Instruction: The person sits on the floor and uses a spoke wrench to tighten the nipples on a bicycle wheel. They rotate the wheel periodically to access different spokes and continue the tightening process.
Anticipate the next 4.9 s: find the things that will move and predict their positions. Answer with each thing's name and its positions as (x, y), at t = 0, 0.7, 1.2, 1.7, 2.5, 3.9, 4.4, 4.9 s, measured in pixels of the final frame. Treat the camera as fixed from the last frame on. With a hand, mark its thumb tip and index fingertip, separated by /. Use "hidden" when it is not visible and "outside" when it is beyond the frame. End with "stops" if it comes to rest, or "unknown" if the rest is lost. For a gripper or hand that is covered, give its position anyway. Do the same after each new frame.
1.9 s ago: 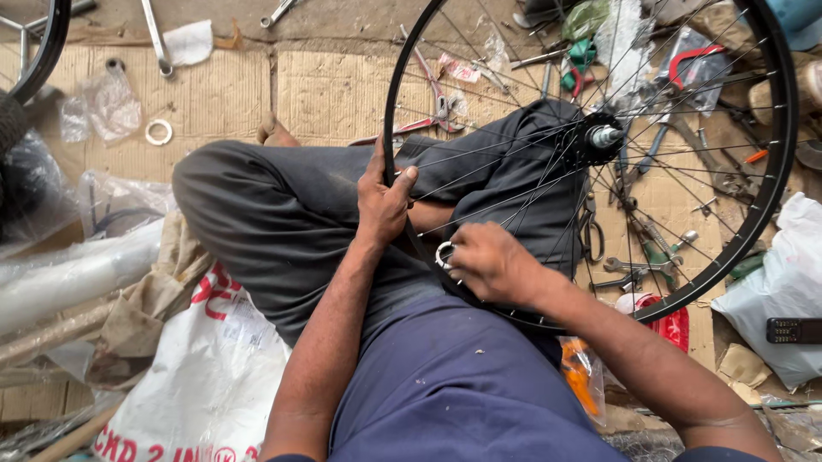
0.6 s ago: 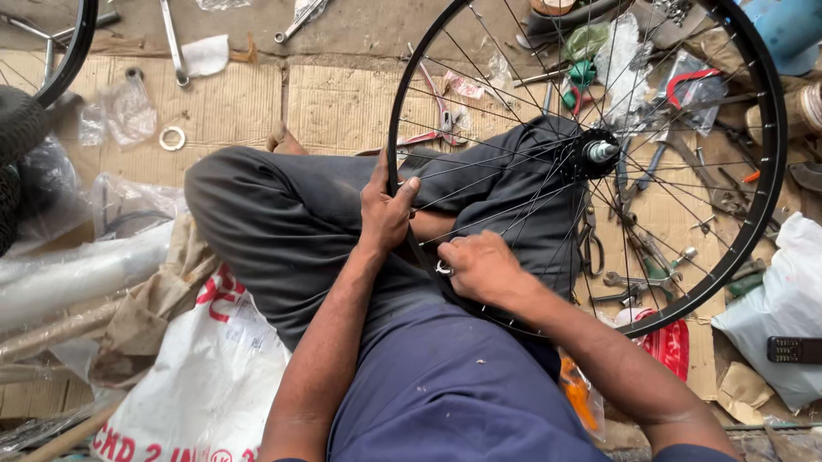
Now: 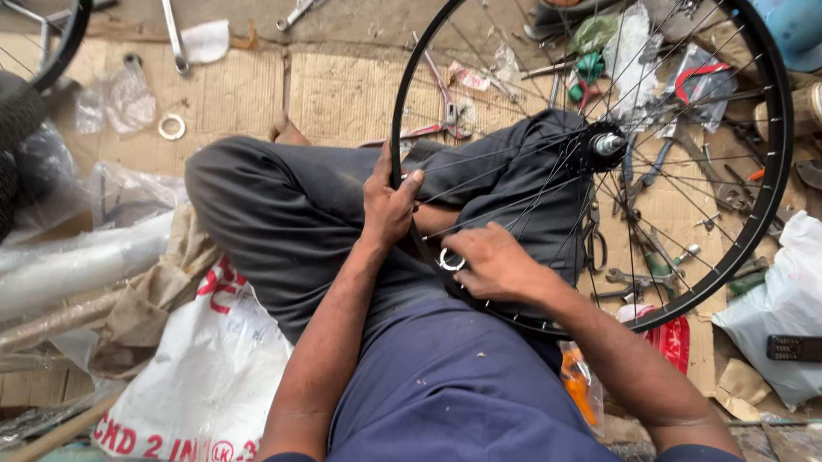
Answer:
round silver spoke wrench: (452, 258) (452, 265) (451, 254) (453, 257) (452, 257) (449, 256) (449, 254) (445, 214)
right hand: (460, 272)/(448, 245) (460, 285)/(457, 272) (463, 270)/(455, 263) (469, 272)/(471, 264) (461, 278)/(456, 265) (463, 262)/(449, 246) (462, 258)/(453, 246) (460, 226)/(448, 215)

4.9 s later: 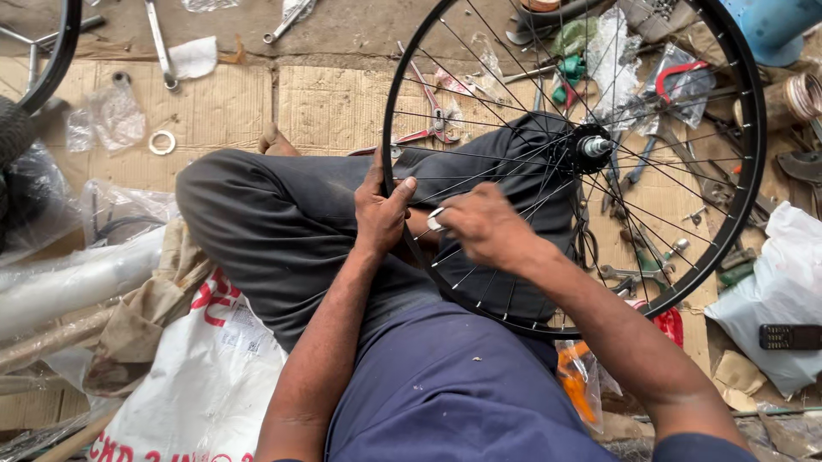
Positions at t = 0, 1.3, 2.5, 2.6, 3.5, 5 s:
round silver spoke wrench: (437, 219) (435, 259) (437, 261) (438, 260) (435, 267) (438, 261)
right hand: (452, 231)/(439, 221) (446, 252)/(434, 240) (452, 268)/(440, 255) (452, 266)/(451, 253) (447, 264)/(442, 258) (446, 252)/(440, 249)

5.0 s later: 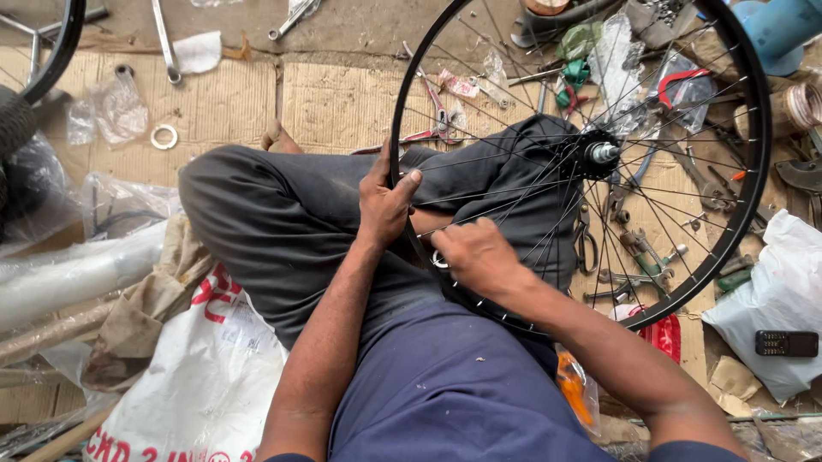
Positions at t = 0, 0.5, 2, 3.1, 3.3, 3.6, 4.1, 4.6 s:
round silver spoke wrench: (442, 258) (442, 262) (440, 235) (436, 258) stops
right hand: (450, 250)/(444, 246) (453, 281)/(437, 249) (445, 239)/(442, 230) (448, 272)/(436, 251) (449, 273)/(439, 245) (452, 278)/(451, 260) stops

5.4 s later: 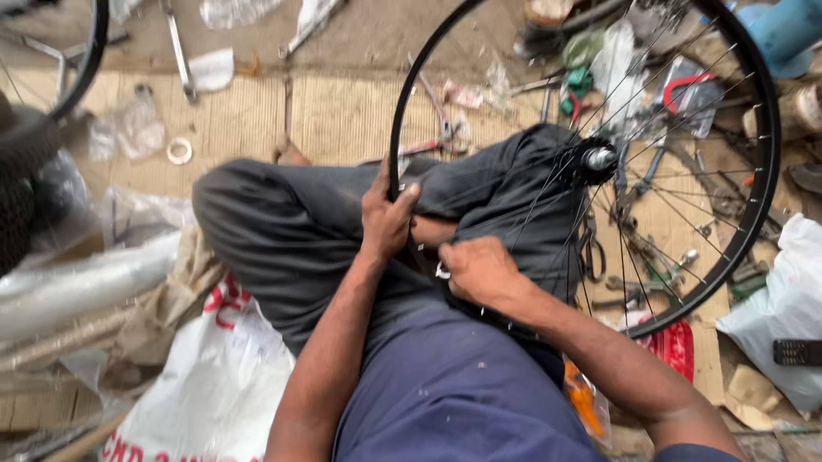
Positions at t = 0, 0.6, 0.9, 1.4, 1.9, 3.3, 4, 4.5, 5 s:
round silver spoke wrench: (444, 269) (446, 269) (445, 271) (449, 253) (437, 261) (448, 273) stops
right hand: (455, 268)/(457, 264) (452, 287)/(443, 256) (457, 269)/(450, 261) (457, 272)/(456, 256) (446, 273)/(438, 261) (458, 282)/(452, 263) (457, 272)/(450, 263) stops

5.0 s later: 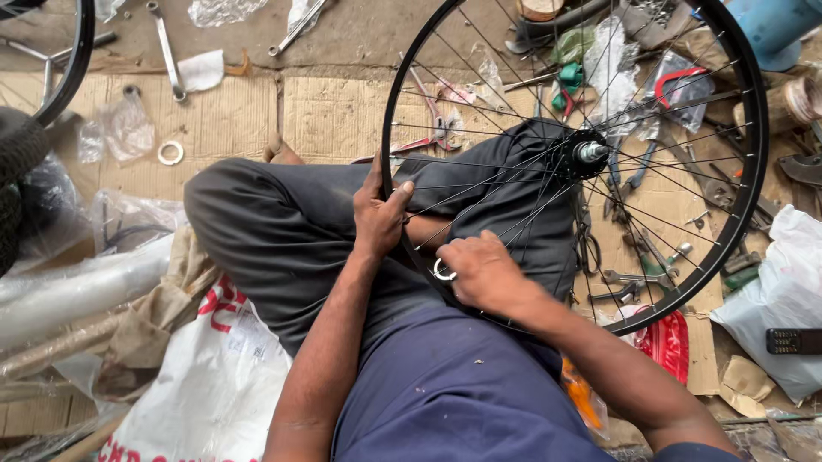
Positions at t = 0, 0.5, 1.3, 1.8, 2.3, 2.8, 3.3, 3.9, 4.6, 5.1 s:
right hand: (459, 272)/(446, 261) (462, 274)/(446, 259) (441, 272)/(434, 251) (449, 266)/(434, 248) (448, 280)/(436, 260) (447, 266)/(428, 246) (452, 260)/(431, 245) (442, 266)/(440, 262) (445, 258)/(422, 245) (447, 278)/(426, 246)

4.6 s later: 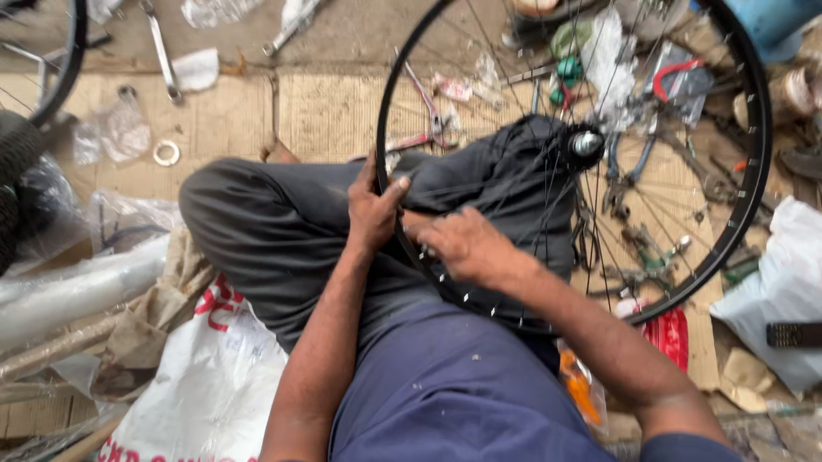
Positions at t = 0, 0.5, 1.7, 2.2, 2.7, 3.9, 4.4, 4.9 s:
right hand: (440, 249)/(416, 236) (442, 269)/(420, 237) (443, 260)/(441, 245) (445, 271)/(445, 260) (441, 277)/(440, 267) (439, 265)/(422, 240) (440, 250)/(432, 240) (441, 261)/(438, 250)

